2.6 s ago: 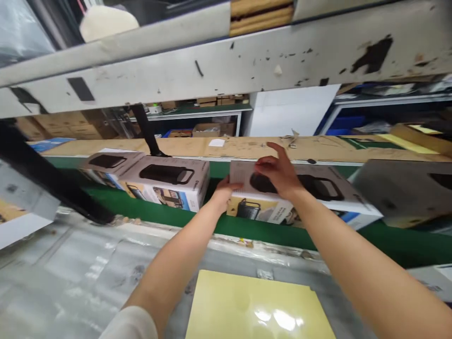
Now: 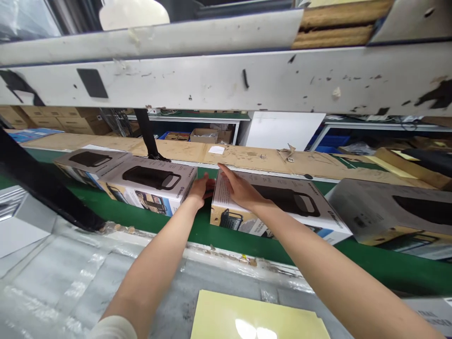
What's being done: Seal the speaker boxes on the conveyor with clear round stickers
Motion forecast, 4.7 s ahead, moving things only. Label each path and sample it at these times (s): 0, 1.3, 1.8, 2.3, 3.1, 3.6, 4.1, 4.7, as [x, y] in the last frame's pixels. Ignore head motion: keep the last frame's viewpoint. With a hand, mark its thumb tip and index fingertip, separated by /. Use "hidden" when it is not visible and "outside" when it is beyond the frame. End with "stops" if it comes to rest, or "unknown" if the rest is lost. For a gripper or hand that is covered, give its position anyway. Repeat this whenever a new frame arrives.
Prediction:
printed speaker box: [275, 205] [268, 203] [249, 202] [251, 203] [260, 204] [260, 204] [260, 204] [242, 198]
clear round sticker: hidden hidden hidden [298, 178] [271, 173] [271, 171] [284, 180] [297, 189]
left hand: [209, 173]/[212, 180] [216, 199]/[214, 186] [217, 193]/[213, 182] [213, 170]/[202, 159] [275, 174]/[266, 172] [273, 170]/[265, 169] [240, 161]/[244, 163] [279, 185]/[287, 189]
right hand: [230, 186]/[216, 163] [201, 179]/[201, 153] [246, 167]/[245, 160] [290, 188]/[294, 177] [270, 173]/[273, 166] [271, 167]/[277, 169] unknown

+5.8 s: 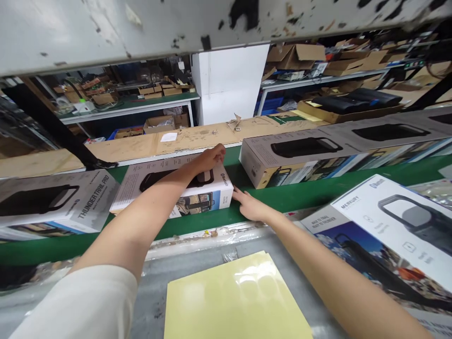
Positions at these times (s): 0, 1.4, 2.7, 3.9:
printed speaker box: [173, 186] [146, 242] stops
yellow sticker sheet: [232, 299] outside [225, 334] outside
left hand: [224, 157]/[226, 156] outside/[198, 293] [194, 323]/[198, 285] [194, 330]/[206, 334]
right hand: [239, 206]/[219, 186] [209, 295]/[203, 299] [209, 299]/[205, 298] [220, 286]/[219, 279]

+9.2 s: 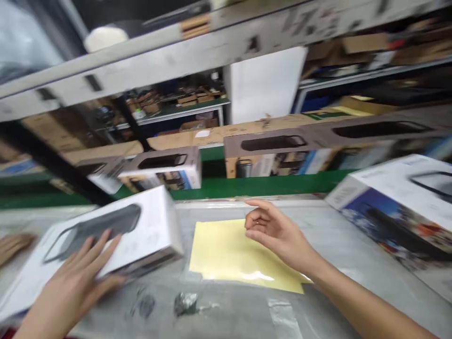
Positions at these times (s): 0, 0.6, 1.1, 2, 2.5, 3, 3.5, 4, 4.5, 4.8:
white-faced speaker box: [99, 247] [105, 261] [70, 284] [98, 257] [110, 248] [124, 245] [126, 244] [121, 245] [127, 243] [123, 244]
left hand: [121, 266]/[124, 234] [101, 287]/[93, 264] [103, 284]/[94, 264] [93, 289]/[82, 266] [107, 213]/[112, 204] [113, 215]/[116, 213] stops
right hand: [249, 228]/[245, 203] [96, 293]/[66, 275] [93, 291]/[57, 278] [88, 284]/[75, 231] [112, 209]/[113, 210] [112, 208]/[104, 198] [108, 205]/[96, 194] [110, 208]/[101, 201] [120, 207]/[109, 196] [124, 204]/[110, 200]

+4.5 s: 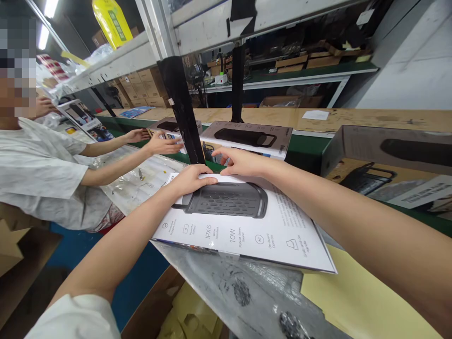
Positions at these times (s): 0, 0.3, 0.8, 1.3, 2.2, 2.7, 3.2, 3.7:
white-faced speaker box: [239, 218] [239, 218] [230, 215] [236, 207] stops
yellow sticker sheet: [357, 303] [357, 303] [357, 303] [381, 302] [403, 313] [390, 314] [406, 332] [396, 327]
left hand: [219, 180]/[215, 178] [219, 180]/[215, 178] [225, 176]/[220, 171] [325, 290]/[422, 295] [363, 300]/[390, 307] [360, 300]/[393, 311] [348, 298]/[388, 308] [337, 294]/[381, 305]
right hand: [223, 173]/[212, 157] [232, 173]/[217, 163] [257, 180]/[258, 162] outside outside [442, 300]/[386, 257] [446, 306]/[386, 262] outside

